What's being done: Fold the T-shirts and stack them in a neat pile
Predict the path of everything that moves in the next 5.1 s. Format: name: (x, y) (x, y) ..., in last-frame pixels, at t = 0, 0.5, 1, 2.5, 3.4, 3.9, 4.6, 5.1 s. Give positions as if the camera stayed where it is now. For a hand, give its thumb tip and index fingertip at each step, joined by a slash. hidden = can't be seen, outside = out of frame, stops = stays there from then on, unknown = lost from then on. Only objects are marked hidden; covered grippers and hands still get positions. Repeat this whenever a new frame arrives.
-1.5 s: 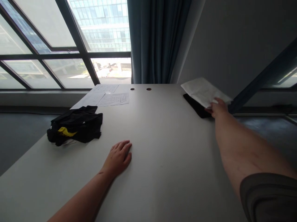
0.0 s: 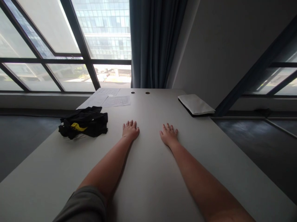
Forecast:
black T-shirt with yellow and white print: (81, 125) (81, 125) (81, 125) (80, 121) (137, 132) (137, 131) (140, 128) (142, 129)
left hand: (138, 127)/(136, 122) (137, 131)/(136, 124) (114, 122)/(111, 113) (75, 110)/(74, 108) (128, 137)/(126, 127) (125, 134)/(126, 131) (130, 135)/(129, 133) (132, 140)/(133, 138)
right hand: (162, 130)/(165, 124) (151, 136)/(151, 129) (151, 136)/(150, 130) unknown

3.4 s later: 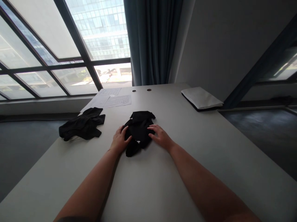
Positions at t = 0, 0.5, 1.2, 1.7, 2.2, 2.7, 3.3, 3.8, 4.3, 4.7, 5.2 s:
black T-shirt with yellow and white print: (139, 131) (138, 130) (141, 127) (142, 128) (139, 126) (140, 129) (141, 128) (147, 134) (146, 133) (146, 133) (151, 130)
left hand: (130, 136)/(128, 127) (127, 133)/(128, 130) (131, 135)/(131, 132) (133, 140)/(135, 137) (132, 136)/(132, 138) (132, 138)/(134, 133) (134, 138)/(132, 139) (132, 138)/(129, 124) (132, 137)/(134, 129) (116, 128)/(115, 125) (135, 144)/(135, 131)
right hand: (150, 134)/(147, 128) (142, 144)/(139, 142) (158, 127)/(157, 126) (159, 125)/(160, 125) (155, 129)/(152, 123) (153, 133)/(148, 127) (156, 125)/(154, 130) (165, 120)/(157, 123) (155, 130)/(156, 119) (165, 129)/(162, 121) (169, 124)/(168, 119)

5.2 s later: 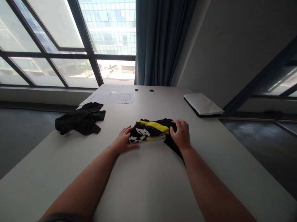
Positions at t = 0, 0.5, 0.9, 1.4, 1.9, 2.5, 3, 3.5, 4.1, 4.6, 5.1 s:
black T-shirt with yellow and white print: (153, 131) (155, 131) (151, 137) (154, 137) (151, 133) (145, 131) (157, 134) (150, 141) (147, 140) (151, 160) (153, 161)
left hand: (136, 144)/(136, 131) (132, 133)/(134, 132) (132, 133)/(131, 136) (136, 145)/(136, 136) (127, 133)/(126, 133) (127, 130)/(120, 118) (134, 139)/(136, 136) (135, 149)/(139, 136) (126, 137)/(131, 133) (133, 135)/(136, 134) (131, 141)/(134, 137)
right hand: (172, 127)/(171, 122) (156, 137)/(154, 135) (166, 129)/(165, 129) (167, 129)/(168, 125) (170, 126)/(171, 126) (159, 135)/(159, 132) (178, 124)/(176, 123) (158, 141)/(157, 140) (155, 156)/(156, 156) (153, 142)/(150, 139) (162, 145)/(162, 147)

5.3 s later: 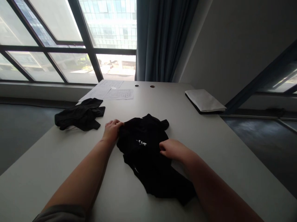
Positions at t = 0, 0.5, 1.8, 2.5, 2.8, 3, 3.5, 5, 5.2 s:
black T-shirt with yellow and white print: (148, 155) (143, 163) (159, 159) (155, 135) (159, 132) (165, 142) (159, 158) stops
left hand: (118, 129)/(123, 127) (134, 135)/(136, 132) (160, 183)/(169, 166) (134, 146)/(135, 132) (129, 129)/(129, 124) (145, 145)/(147, 137) (136, 135)/(133, 134) unknown
right hand: (163, 153)/(162, 154) (153, 141)/(150, 137) (168, 133)/(165, 126) (176, 123)/(181, 121) (184, 140)/(185, 143) (182, 159)/(184, 162) (158, 133)/(158, 129) (200, 127)/(198, 124) (201, 129)/(198, 126)

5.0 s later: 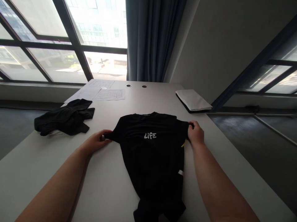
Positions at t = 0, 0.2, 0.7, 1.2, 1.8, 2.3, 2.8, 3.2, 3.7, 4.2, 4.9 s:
black T-shirt with yellow and white print: (153, 159) (153, 159) (154, 160) (155, 158) (154, 158) (154, 155) (154, 155) (152, 155) (152, 155) (152, 156) (151, 145)
right hand: (190, 126)/(188, 123) (192, 127)/(188, 124) (171, 128)/(171, 123) (171, 129)/(172, 123) (170, 128)/(172, 123) (180, 122)/(184, 119) (186, 129)/(191, 126) (194, 134)/(196, 135) (193, 132)/(198, 126) (192, 135)/(192, 127) (177, 125)/(179, 121)

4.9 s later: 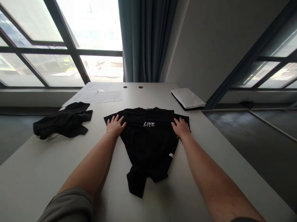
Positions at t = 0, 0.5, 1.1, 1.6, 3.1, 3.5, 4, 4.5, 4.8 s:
black T-shirt with yellow and white print: (148, 144) (147, 145) (147, 146) (148, 153) (148, 159) (147, 156) (151, 153) (144, 153) (144, 156)
left hand: (126, 123)/(123, 117) (137, 196)/(142, 176) (128, 178)/(137, 173) (120, 188)/(131, 179) (141, 116)/(138, 111) (140, 111)/(136, 107) (138, 111)/(135, 107) (115, 122)/(114, 117) (110, 127)/(109, 122)
right hand: (173, 122)/(175, 118) (159, 177)/(153, 165) (168, 185)/(166, 188) (189, 189)/(198, 192) (154, 117)/(157, 112) unknown

